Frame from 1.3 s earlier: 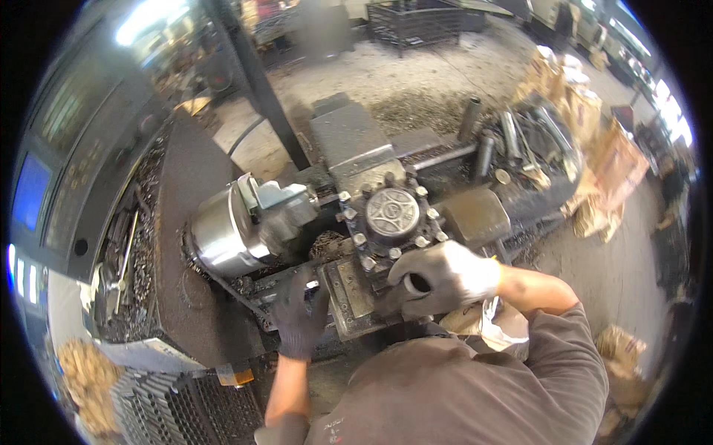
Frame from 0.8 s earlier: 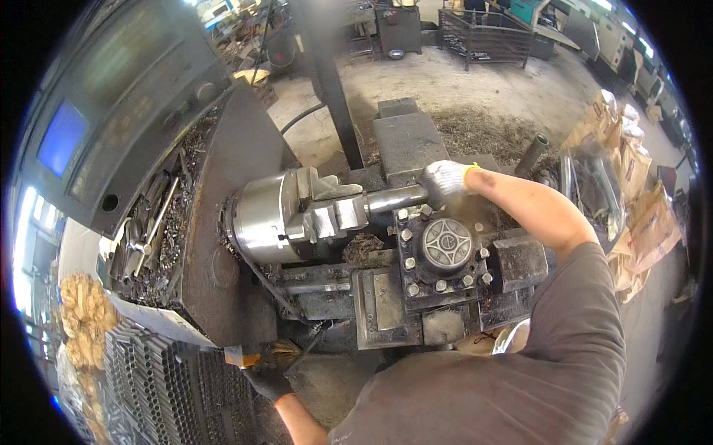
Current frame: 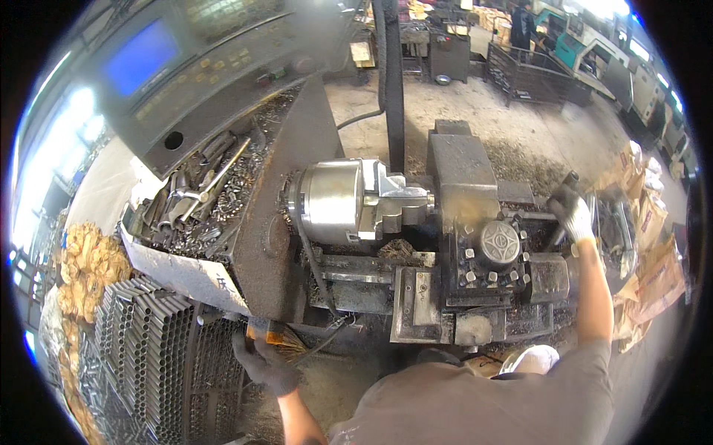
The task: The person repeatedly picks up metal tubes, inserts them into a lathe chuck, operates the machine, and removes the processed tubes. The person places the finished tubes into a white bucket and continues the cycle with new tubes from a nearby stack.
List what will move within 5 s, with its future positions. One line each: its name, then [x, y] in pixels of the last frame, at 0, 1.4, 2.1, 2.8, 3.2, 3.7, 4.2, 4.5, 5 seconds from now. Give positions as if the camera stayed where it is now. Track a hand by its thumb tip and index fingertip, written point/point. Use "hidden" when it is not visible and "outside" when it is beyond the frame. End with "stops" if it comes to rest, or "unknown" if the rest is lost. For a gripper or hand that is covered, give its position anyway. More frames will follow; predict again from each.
left hand: [255, 337]/[242, 333] outside outside outside outside outside unknown
right hand: [549, 203]/[553, 193] [299, 421]/[286, 414] outside unknown

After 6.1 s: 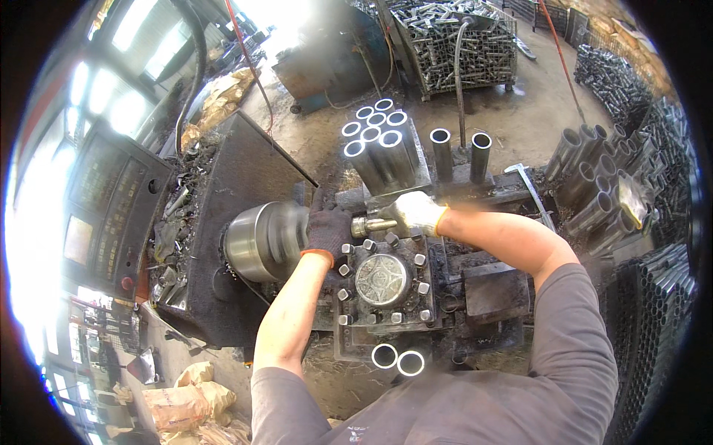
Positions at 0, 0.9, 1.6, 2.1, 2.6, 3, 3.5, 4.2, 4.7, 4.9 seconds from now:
steel tube: [331, 231] [331, 231] [411, 206] hidden hidden hidden hidden [456, 169] [333, 421] [347, 395]
steel tube: [385, 357] [385, 357] [385, 357] [356, 356] [348, 205] [360, 223] [324, 236] [329, 230] stops
left hand: [349, 228]/[348, 212] [337, 230]/[342, 204] [344, 258]/[327, 231] [377, 366]/[368, 336] [314, 282]/[307, 260] [270, 359]/[281, 357] [248, 366]/[260, 370] [151, 258]/[131, 245] [370, 428]/[370, 379] [371, 407]/[363, 387]
right hand: [389, 235]/[388, 219] [532, 243]/[534, 235] [458, 216]/[455, 203] [377, 208]/[374, 186] [386, 218]/[391, 196] [381, 237]/[391, 220] [345, 236]/[333, 203] [458, 186]/[473, 163] [395, 400]/[374, 369] [506, 230]/[514, 208]

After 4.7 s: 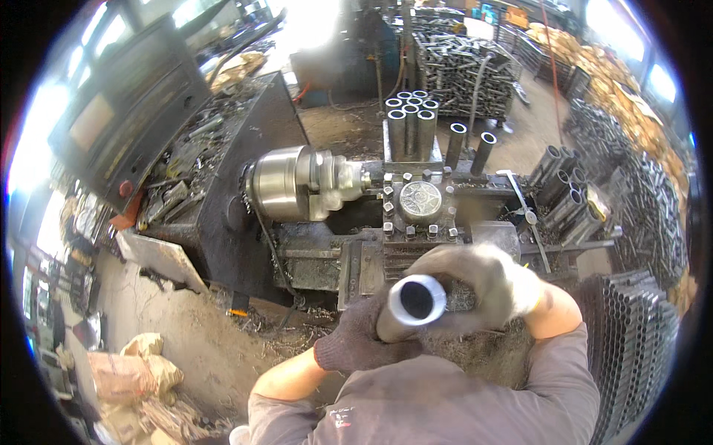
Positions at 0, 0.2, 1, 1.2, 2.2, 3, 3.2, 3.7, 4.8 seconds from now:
metal plug tool with round head: hidden hidden hidden hidden [322, 417] outside outside hidden hidden
steel tube: [410, 308] [364, 337] outside outside outside hidden hidden hidden hidden
left hand: [407, 355]/[409, 297] [380, 359]/[369, 340] outside outside outside unknown
right hand: [450, 300]/[437, 261] [502, 206]/[509, 191] [524, 215]/[528, 218] [514, 223]/[520, 218] [332, 416]/[330, 413] outside outside unknown

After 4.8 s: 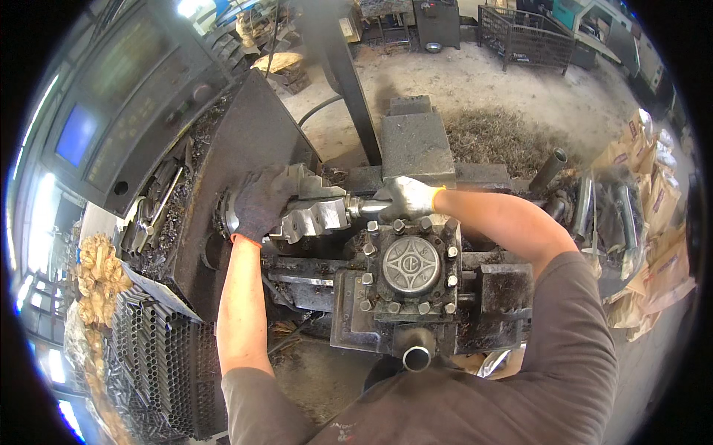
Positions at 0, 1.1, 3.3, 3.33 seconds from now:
steel tube: [343, 208] [343, 208] [562, 327] [557, 344]
metal plug tool with round head: [369, 207] hidden [554, 254] [554, 254]
left hand: [293, 184]/[281, 168] [234, 344]/[228, 345] [362, 217]/[357, 179] [362, 217]/[357, 179]
right hand: [382, 216]/[379, 208] [509, 218]/[509, 213] [540, 322]/[558, 302] [538, 345]/[555, 332]

